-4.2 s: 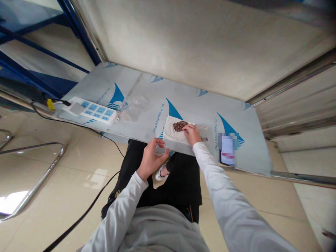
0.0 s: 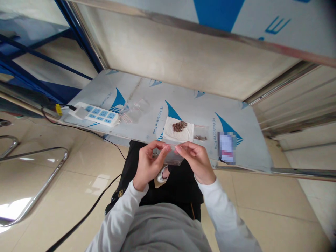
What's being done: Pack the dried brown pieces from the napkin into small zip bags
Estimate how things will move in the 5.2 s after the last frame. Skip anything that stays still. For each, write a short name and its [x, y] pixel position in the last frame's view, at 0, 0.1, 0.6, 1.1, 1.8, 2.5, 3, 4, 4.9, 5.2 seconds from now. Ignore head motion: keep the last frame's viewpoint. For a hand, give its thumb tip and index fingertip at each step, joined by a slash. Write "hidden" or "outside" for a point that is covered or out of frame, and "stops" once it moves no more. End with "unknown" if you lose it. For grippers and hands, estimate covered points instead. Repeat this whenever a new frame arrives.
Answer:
small clear zip bag: [173, 155] [173, 154] [180, 148] [189, 147] [202, 134] [201, 131] stops
small clear zip bag: hidden hidden hidden hidden [126, 112] [165, 145] [169, 154] [170, 158] [168, 150] [168, 151]
bunch of dried brown pieces: hidden hidden hidden [190, 155] [200, 137] stops
left hand: [169, 147]/[169, 149] [171, 148]/[171, 148] [180, 149]/[178, 149] [175, 136]/[179, 142] [130, 117]/[129, 117] [163, 147]/[168, 146] [176, 166]/[171, 139] [177, 172]/[175, 146] [171, 154]/[170, 142] [172, 154]/[171, 145]
right hand: [176, 147]/[174, 149] [177, 148]/[177, 150] [185, 148]/[185, 151] [196, 139]/[195, 139] [207, 136]/[209, 133] [168, 147]/[165, 146] [170, 152]/[170, 153] [172, 164]/[170, 155] [172, 148]/[169, 148] [184, 132]/[184, 129]

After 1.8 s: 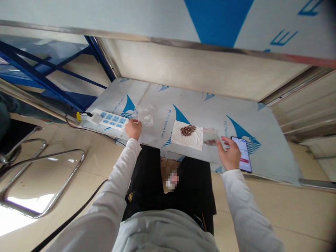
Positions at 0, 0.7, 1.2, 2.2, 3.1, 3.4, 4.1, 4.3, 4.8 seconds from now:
small clear zip bag: [136, 118] [174, 150] [177, 160] [179, 164] [176, 155] [177, 157] [178, 151] [178, 149] [182, 143]
left hand: [140, 122]/[139, 122] [172, 153]/[176, 151] [186, 173]/[180, 144] [187, 178]/[183, 152] [180, 159]/[178, 147] [181, 160]/[180, 150] [182, 153]/[180, 144] [182, 150]/[181, 140] [187, 146]/[184, 137]
right hand: [218, 141]/[221, 138] [177, 153]/[174, 151] [179, 157]/[179, 159] [181, 170]/[179, 160] [181, 153]/[178, 153] [193, 137]/[193, 134] [190, 132]/[188, 132] [190, 131]/[188, 132] [189, 135]/[188, 133]

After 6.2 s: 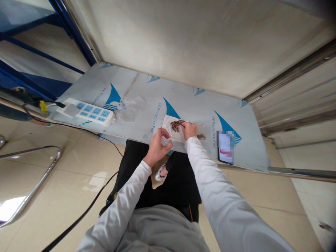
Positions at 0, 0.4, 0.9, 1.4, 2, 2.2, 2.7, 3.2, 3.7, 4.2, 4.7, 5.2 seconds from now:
small clear zip bag: [166, 141] [167, 141] [171, 145] [164, 144] [163, 143] [166, 143] [172, 148] [175, 152] [177, 155] [176, 158] [179, 161] [174, 159]
left hand: [170, 142]/[168, 134] [172, 143]/[169, 135] [178, 146]/[175, 138] [171, 146]/[167, 137] [169, 143]/[165, 135] [172, 144]/[168, 135] [174, 150]/[174, 137] [172, 143]/[170, 144] [176, 147]/[175, 145] [177, 152]/[176, 151] [181, 156]/[179, 156] [173, 151]/[171, 153]
right hand: [182, 126]/[180, 126] [178, 127]/[177, 125] [171, 141]/[168, 142] [173, 139]/[167, 136] [179, 130]/[178, 132] [176, 133]/[176, 133] [179, 149]/[178, 151] [181, 148]/[179, 149] [182, 151]/[180, 151] [181, 155]/[180, 152] [182, 156]/[180, 156] [179, 155]/[177, 153]

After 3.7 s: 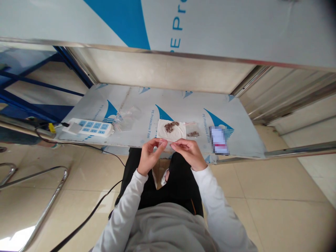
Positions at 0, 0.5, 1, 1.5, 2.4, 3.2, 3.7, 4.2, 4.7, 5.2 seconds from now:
small clear zip bag: [168, 150] [168, 154] [170, 155] [167, 155] [193, 127] [191, 128] stops
small clear zip bag: hidden hidden hidden hidden hidden [120, 119] [127, 121] [156, 145] [160, 152] [162, 156]
left hand: [166, 144]/[166, 143] [168, 149]/[168, 148] [172, 152]/[171, 152] [165, 148]/[164, 151] [125, 126]/[124, 127] [126, 123]/[122, 124] [134, 127]/[133, 128] [148, 142]/[151, 145] [159, 151]/[161, 152] [168, 162]/[166, 145]
right hand: [171, 146]/[171, 147] [171, 150]/[171, 149] [172, 151]/[172, 152] [170, 150]/[169, 149] [193, 123]/[199, 120] [186, 151]/[187, 145] [170, 146]/[173, 138] [162, 140]/[160, 139] [161, 151]/[160, 153] [165, 155]/[167, 164]

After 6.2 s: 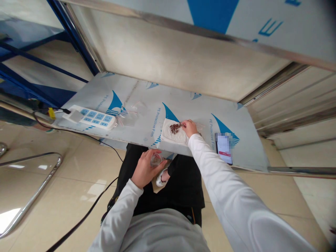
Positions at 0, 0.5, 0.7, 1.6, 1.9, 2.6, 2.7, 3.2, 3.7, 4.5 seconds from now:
small clear zip bag: [156, 160] [153, 157] [152, 156] [168, 150] [167, 151] [156, 149] [154, 149] [153, 148] [151, 147] [155, 148]
bunch of dried brown pieces: [181, 125] [180, 125] [181, 125] [168, 146] [164, 148] [155, 154] [153, 153] [152, 151] [150, 150] [155, 151]
left hand: [164, 161]/[161, 154] [162, 158]/[158, 150] [160, 157]/[157, 149] [180, 153]/[174, 144] [179, 152]/[172, 143] [165, 150]/[158, 141] [163, 149]/[156, 141] [162, 148]/[155, 141] [161, 147]/[154, 140] [165, 149]/[158, 141]
right hand: [183, 126]/[181, 124] [182, 127]/[182, 125] [182, 127]/[181, 126] [169, 150]/[167, 148] [169, 149]/[163, 151] [182, 127]/[179, 125] [181, 125]/[179, 123] [180, 125]/[178, 124] [182, 123]/[181, 119] [183, 121]/[182, 122]

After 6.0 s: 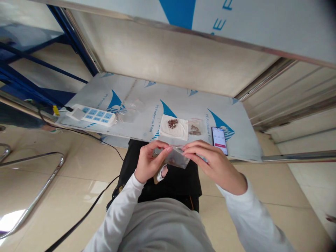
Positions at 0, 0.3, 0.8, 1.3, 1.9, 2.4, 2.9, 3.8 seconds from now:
small clear zip bag: [175, 157] [172, 155] [173, 155] [175, 156] [176, 154] [195, 125] stops
small clear zip bag: hidden hidden hidden hidden hidden [129, 112] [137, 121] [161, 147]
bunch of dried brown pieces: [172, 161] hidden hidden hidden [177, 157] [194, 128] [193, 125] [193, 125]
left hand: [169, 150]/[169, 148] [166, 148]/[166, 148] [171, 150]/[170, 150] [179, 154]/[176, 155] [175, 148]/[178, 153] [135, 119]/[130, 116] [139, 127]/[139, 123] [163, 147]/[164, 151]
right hand: [187, 156]/[182, 151] [177, 150]/[176, 148] [177, 152]/[176, 155] [180, 155]/[179, 158] [179, 153]/[177, 152] [200, 120]/[206, 118] [176, 132]/[174, 131] [165, 149]/[163, 148]

